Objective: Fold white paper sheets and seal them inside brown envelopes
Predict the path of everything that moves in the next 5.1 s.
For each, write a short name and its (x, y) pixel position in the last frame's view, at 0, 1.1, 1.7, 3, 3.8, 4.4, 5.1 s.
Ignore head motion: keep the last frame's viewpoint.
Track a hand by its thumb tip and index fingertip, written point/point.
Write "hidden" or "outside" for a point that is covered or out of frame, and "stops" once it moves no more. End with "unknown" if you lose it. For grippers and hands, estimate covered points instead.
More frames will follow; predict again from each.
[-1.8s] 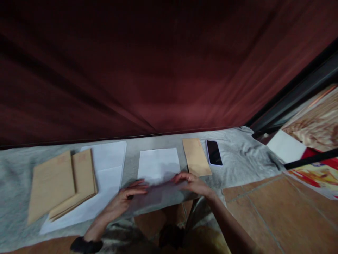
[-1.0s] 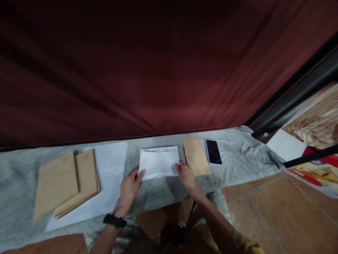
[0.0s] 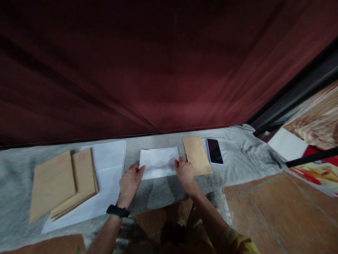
left hand: (143, 167)/(140, 173) (143, 166)/(140, 170) (158, 167)/(156, 158) (151, 175)/(146, 164) (148, 173)/(142, 163) (144, 179)/(140, 169) (163, 198)/(162, 183)

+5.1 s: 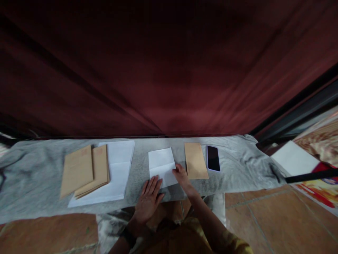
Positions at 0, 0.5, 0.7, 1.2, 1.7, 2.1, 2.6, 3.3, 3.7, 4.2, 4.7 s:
white paper sheet: (163, 168) (163, 166) (162, 166) (162, 168) (162, 168) (163, 152) (158, 170) (158, 172) (159, 175) (157, 165) (157, 164)
left hand: (162, 194)/(162, 182) (160, 179)/(160, 169) (161, 179)/(157, 168) (151, 181)/(149, 171) (153, 159)/(151, 160) (155, 151)/(153, 152) (144, 186)/(155, 179) (168, 188)/(168, 175) (147, 191)/(151, 186) (147, 176)/(147, 179) (147, 173)/(144, 171)
right hand: (174, 170)/(172, 167) (163, 179)/(160, 170) (164, 179)/(163, 169) (170, 175)/(173, 164) (172, 173)/(173, 163) (175, 156)/(176, 148) (175, 182)/(166, 176) (172, 190)/(165, 182) (172, 183)/(167, 181) (170, 170)/(170, 171) (169, 166)/(171, 168)

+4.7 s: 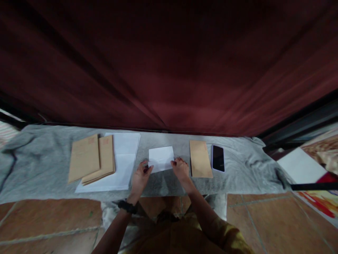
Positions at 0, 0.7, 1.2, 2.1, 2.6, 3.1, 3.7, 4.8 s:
left hand: (151, 167)/(149, 164) (151, 164)/(149, 161) (150, 163)/(149, 159) (150, 159)/(148, 157) (161, 166)/(161, 157) (162, 168)/(161, 158) (154, 160)/(150, 152) (153, 160)/(149, 152)
right hand: (174, 162)/(175, 164) (173, 158)/(174, 160) (172, 155)/(174, 157) (171, 152)/(174, 152) (171, 151)/(174, 152) (165, 156)/(165, 151) (165, 160)/(167, 152) (167, 157)/(169, 149)

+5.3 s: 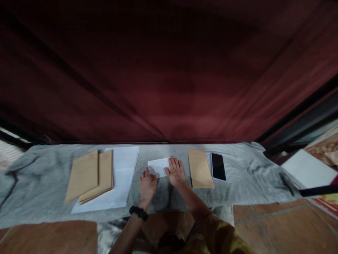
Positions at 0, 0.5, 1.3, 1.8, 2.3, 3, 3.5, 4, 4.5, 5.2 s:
white paper sheet: (160, 168) (159, 168) (161, 178) (162, 173) (162, 175) (161, 175) (162, 175) (162, 175) (161, 171) (161, 169)
left hand: (154, 175)/(150, 168) (154, 172)/(149, 167) (157, 178)/(154, 179) (158, 180)/(158, 171) (165, 189)/(166, 179) (160, 180)/(157, 169) (161, 185)/(160, 173) (156, 188)/(166, 179) (153, 180)/(155, 179) (152, 172)/(149, 176)
right hand: (166, 169)/(169, 159) (163, 178)/(161, 169) (170, 173)/(172, 173) (172, 179)/(174, 179) (177, 179)/(175, 176) (168, 177)/(168, 167) (172, 177)/(173, 167) (172, 178)/(173, 167) (175, 177)/(171, 175) (173, 169)/(174, 169)

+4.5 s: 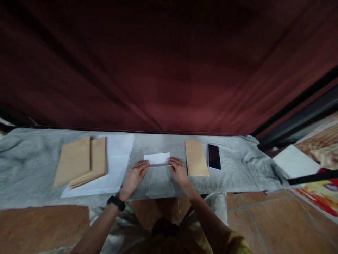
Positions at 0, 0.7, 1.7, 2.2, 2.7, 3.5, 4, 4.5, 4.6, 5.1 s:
left hand: (147, 168)/(150, 167) (147, 160)/(144, 164) (142, 170)/(145, 168) (146, 166)/(151, 161) (156, 168)/(151, 157) (154, 169)/(146, 159) (147, 155)/(156, 154) (149, 163)/(148, 163) (150, 162)/(150, 161) (147, 165)/(147, 157)
right hand: (170, 166)/(166, 163) (169, 157)/(170, 158) (172, 164)/(169, 164) (160, 166)/(159, 159) (163, 168)/(166, 158) (169, 163)/(170, 159) (161, 163)/(158, 158) (158, 174)/(153, 170) (158, 173)/(154, 167) (153, 171)/(153, 161)

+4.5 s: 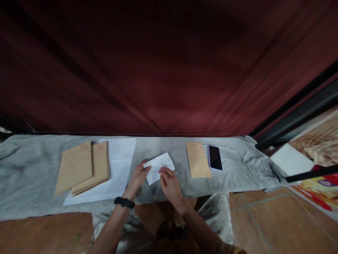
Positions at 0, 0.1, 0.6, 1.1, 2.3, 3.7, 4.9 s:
left hand: (153, 166)/(152, 166) (154, 165)/(153, 164) (150, 168)/(150, 160) (156, 174)/(152, 163) (149, 181)/(147, 169) (160, 187)/(156, 171) (153, 171)/(150, 159)
right hand: (162, 177)/(157, 172) (162, 175)/(158, 169) (157, 174)/(156, 164) (160, 172)/(160, 162) (156, 171)/(156, 161) (168, 171)/(168, 161) (163, 170)/(163, 160)

